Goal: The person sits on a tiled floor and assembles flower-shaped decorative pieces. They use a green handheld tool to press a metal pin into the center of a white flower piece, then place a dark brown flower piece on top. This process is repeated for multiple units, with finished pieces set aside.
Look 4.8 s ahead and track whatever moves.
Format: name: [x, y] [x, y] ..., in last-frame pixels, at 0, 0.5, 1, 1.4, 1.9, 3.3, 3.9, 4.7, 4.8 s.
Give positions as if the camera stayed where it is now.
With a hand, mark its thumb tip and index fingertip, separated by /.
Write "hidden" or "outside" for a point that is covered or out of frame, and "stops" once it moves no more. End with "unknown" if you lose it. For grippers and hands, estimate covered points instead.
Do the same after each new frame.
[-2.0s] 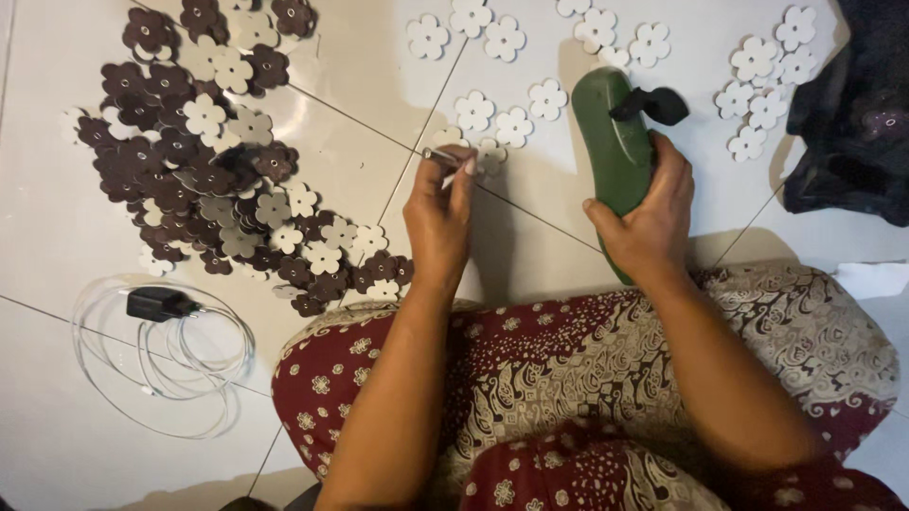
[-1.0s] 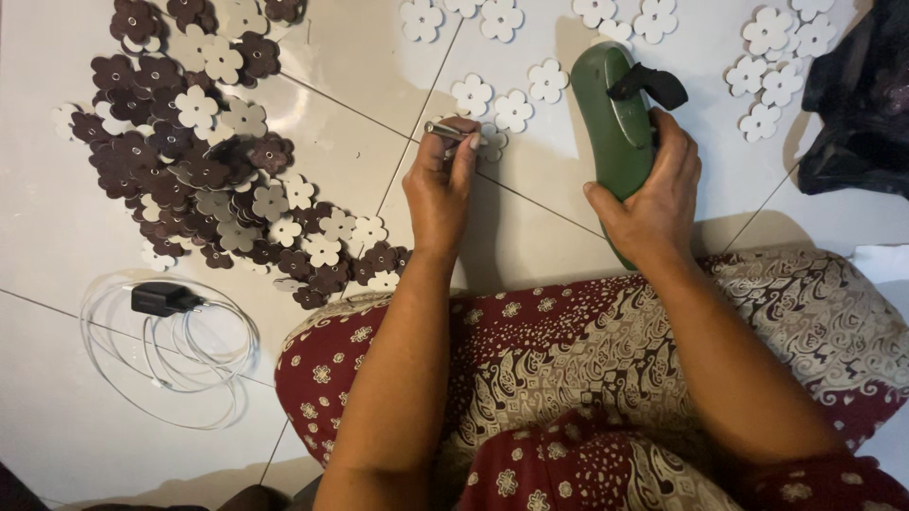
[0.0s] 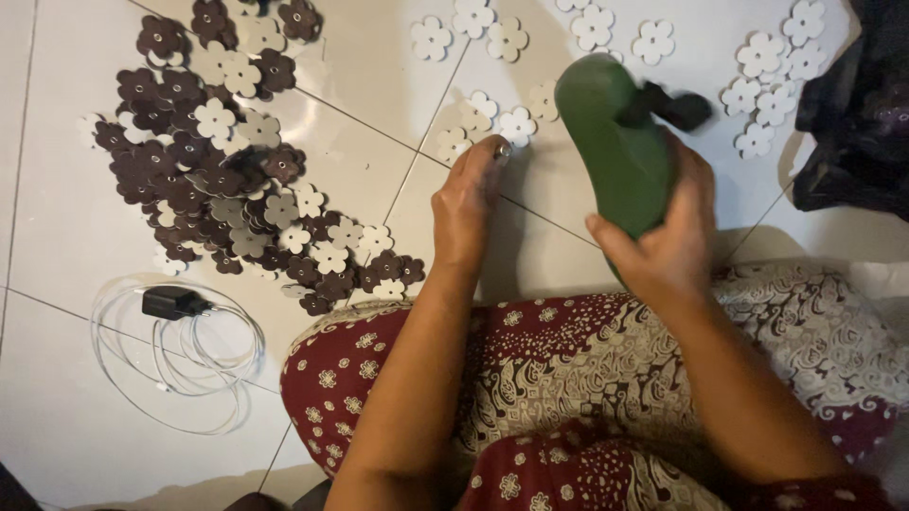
green shoe last with black loop: [618, 156] [587, 184] [617, 173] [629, 154] [611, 155] [632, 217] [522, 175] [536, 238] [535, 241]
metal punch rod: [500, 150] [499, 151] [478, 141] [400, 125] [405, 132] [450, 144] [393, 117] [313, 79] [312, 75]
left hand: [501, 163]/[501, 137] [482, 169]/[497, 139] [488, 159]/[487, 143] [427, 131]/[423, 118] [430, 139]/[425, 126] [444, 165]/[448, 134] [444, 160]/[448, 124] [327, 78]/[329, 66] [327, 73]/[329, 62]
right hand: [599, 220]/[669, 142] [590, 261]/[643, 186] [586, 239]/[618, 162] [588, 198]/[652, 141] [574, 201]/[635, 134] [542, 291]/[569, 206] [514, 252]/[538, 184] [519, 269]/[489, 206] [533, 265]/[482, 206]

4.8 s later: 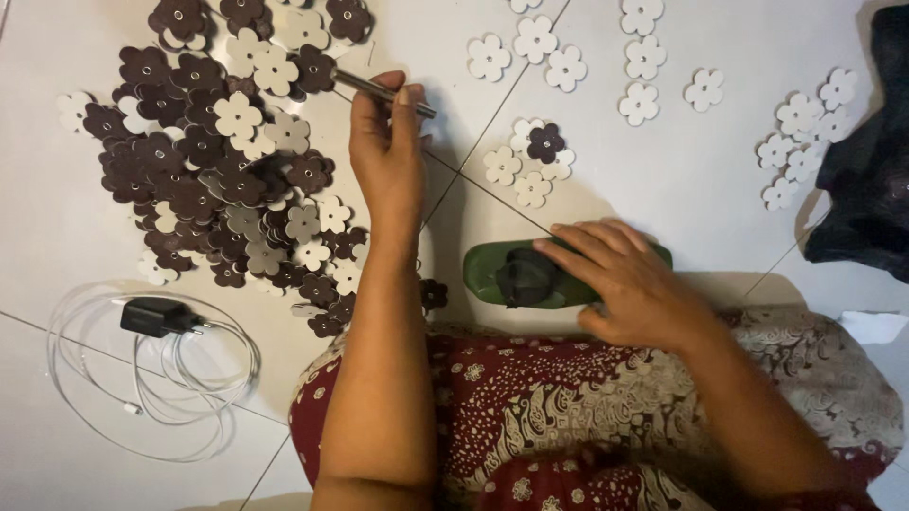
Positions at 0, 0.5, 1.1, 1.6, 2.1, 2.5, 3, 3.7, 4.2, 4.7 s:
metal punch rod: [385, 94] [374, 76] [373, 79] [357, 76] [351, 71] [352, 72] [331, 68] [180, 86] [246, 70] [372, 67]
white and brown flower piece: hidden hidden hidden hidden hidden hidden hidden hidden [463, 90] [511, 144]
white and brown flower piece: [503, 166] [490, 158] [559, 136] hidden hidden hidden hidden hidden hidden hidden
left hand: [404, 94]/[403, 80] [399, 76]/[396, 63] [392, 81]/[389, 62] [379, 76]/[373, 58] [374, 67]/[367, 48] [373, 66]/[364, 50] [352, 61]/[345, 40] [188, 71]/[175, 47] [261, 58]/[256, 33] [398, 73]/[394, 49]
right hand: [589, 310]/[543, 247] [497, 169]/[485, 134] [559, 138]/[575, 116] [489, 194]/[470, 151] [484, 67]/[458, 9] outside outside outside [441, 120]/[436, 70] [500, 166]/[497, 124]

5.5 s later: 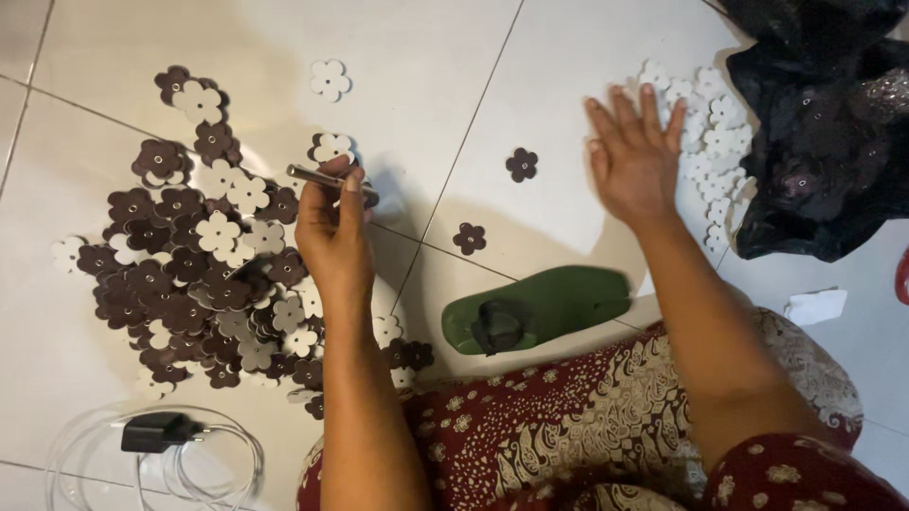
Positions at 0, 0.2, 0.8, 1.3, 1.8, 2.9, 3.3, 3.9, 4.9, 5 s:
metal punch rod: [331, 182] [331, 180] [334, 180] [332, 177] [326, 179] [253, 184] [274, 183] [252, 186] [306, 180] [329, 174]
white and brown flower piece: [469, 237] [469, 237] [469, 237] [469, 237] [467, 233] [466, 198] stops
white and brown flower piece: [521, 165] [521, 165] [521, 162] [500, 182] stops
white and brown flower piece: [334, 148] [334, 148] [334, 148] [334, 148] [334, 148] [334, 148] [334, 148] [334, 148] [497, 154] [483, 147]
white and brown flower piece: hidden hidden hidden hidden hidden [346, 200] [531, 158] hidden hidden hidden
left hand: [352, 177]/[347, 163] [353, 178]/[349, 163] [357, 175]/[350, 161] [356, 175]/[348, 158] [348, 172]/[341, 156] [271, 177]/[261, 157] [291, 175]/[279, 155] [272, 176]/[259, 157] [324, 172]/[313, 153] [348, 171]/[340, 151]
right hand: [582, 128]/[580, 81] [632, 123]/[634, 75] [531, 174]/[538, 134] [516, 190]/[513, 182] [472, 246]/[471, 215] [352, 208]/[355, 190] [539, 165]/[541, 157] [371, 164]/[362, 134] [509, 162]/[505, 149] [498, 156]/[495, 142]

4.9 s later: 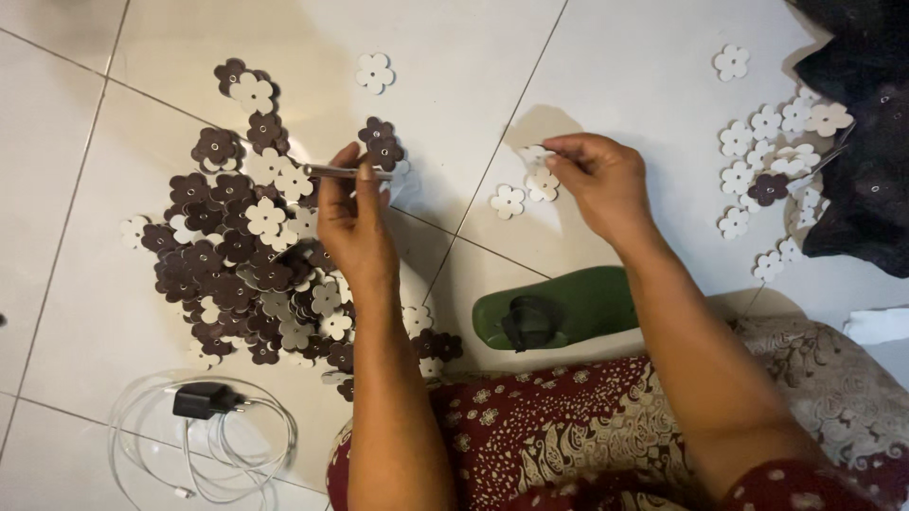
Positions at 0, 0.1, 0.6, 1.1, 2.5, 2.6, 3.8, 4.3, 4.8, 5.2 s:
metal punch rod: [348, 173] [369, 168] [363, 170] [327, 172] [328, 174] [327, 174] [323, 175] [319, 176] [292, 181] [312, 178]
white and brown flower piece: [537, 152] [523, 144] [510, 161] stops
white and brown flower piece: [384, 152] [384, 152] [384, 152] [383, 146] [539, 140] stops
white and brown flower piece: [376, 133] [376, 133] [376, 133] [376, 133] [376, 133] [376, 133] [566, 137] [578, 130] stops
white and brown flower piece: hidden hidden hidden hidden [396, 165] [396, 165] [396, 165] [396, 165] [388, 169] [524, 142]
left hand: [365, 166]/[355, 147] [388, 165]/[382, 146] [381, 165]/[376, 145] [341, 164]/[330, 145] [344, 166]/[331, 148] [341, 167]/[329, 148] [340, 168]/[329, 149] [336, 169]/[322, 149] [309, 170]/[293, 150] [327, 171]/[313, 151]
right hand: [550, 160]/[546, 147] [539, 153]/[536, 140] [524, 161]/[522, 148] [393, 160]/[388, 127] [560, 160]/[549, 158] [559, 163]/[546, 159] [576, 132]/[577, 114] [597, 153]/[580, 142] [385, 184]/[381, 149] [527, 140]/[525, 120]

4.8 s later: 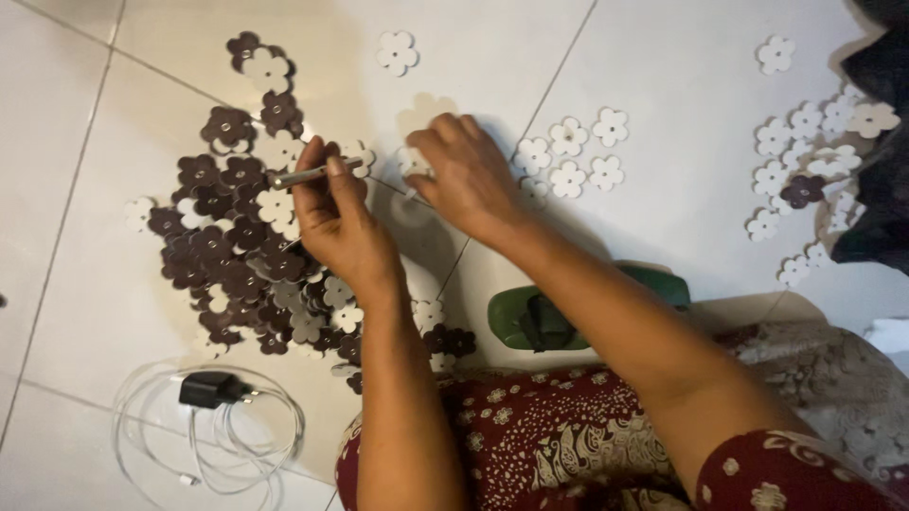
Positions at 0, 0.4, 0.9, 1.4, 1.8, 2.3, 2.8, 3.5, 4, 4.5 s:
metal punch rod: [315, 173] [336, 170] [343, 168] [327, 167] [335, 167] [403, 166] [412, 164] [521, 188] [531, 191] [538, 192]
white and brown flower piece: [413, 162] [555, 138] [646, 118] stops
white and brown flower piece: [398, 53] [398, 53] [398, 53] [398, 53] [459, 98] [639, 164] [643, 169] [668, 172] stops
left hand: [334, 162]/[317, 140] [352, 164]/[337, 142] [361, 163]/[347, 142] [339, 160]/[328, 139] [348, 159]/[338, 140] [416, 164]/[409, 142] [426, 162]/[419, 142] [539, 196]/[532, 180] [550, 199]/[543, 183] [558, 199]/[550, 184]
right hand: [410, 178]/[408, 141] [562, 136]/[562, 115] [660, 99]/[664, 88] [389, 48]/outside [465, 90]/[467, 69] [658, 160]/[662, 149] [663, 169]/[671, 153] [590, 358]/[606, 274] [592, 346]/[617, 271] [592, 344]/[617, 269]

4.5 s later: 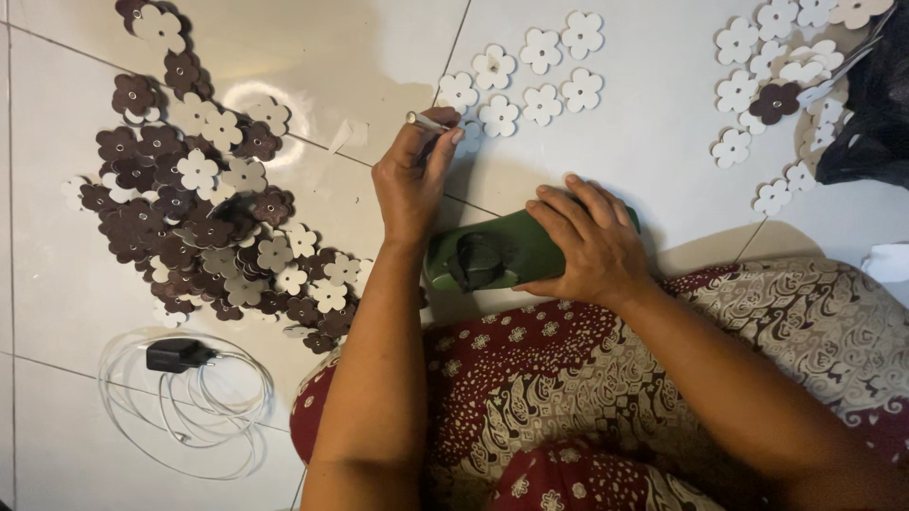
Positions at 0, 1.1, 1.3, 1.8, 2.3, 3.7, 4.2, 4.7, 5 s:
green shoe last with black loop: [525, 248] [629, 170] [584, 144] [586, 134] [625, 188] [646, 164] [641, 134] [595, 116] [618, 108]
metal punch rod: [433, 125] [466, 126] [463, 126] [461, 121] [394, 98] [422, 79] [479, 76] [474, 71] [475, 70]
left hand: [457, 131]/[445, 114] [462, 141]/[459, 114] [467, 135]/[466, 115] [460, 136]/[455, 110] [428, 94]/[422, 79] [450, 84]/[437, 72] [476, 88]/[467, 66] [463, 107]/[466, 71] [464, 108]/[465, 64]
right hand: [518, 286]/[535, 203] [604, 206]/[627, 163] [580, 244]/[639, 151] [564, 236]/[626, 144] [618, 273]/[644, 207] [636, 246]/[667, 185] [639, 244]/[682, 175] [584, 241]/[646, 142] [581, 226]/[620, 153]

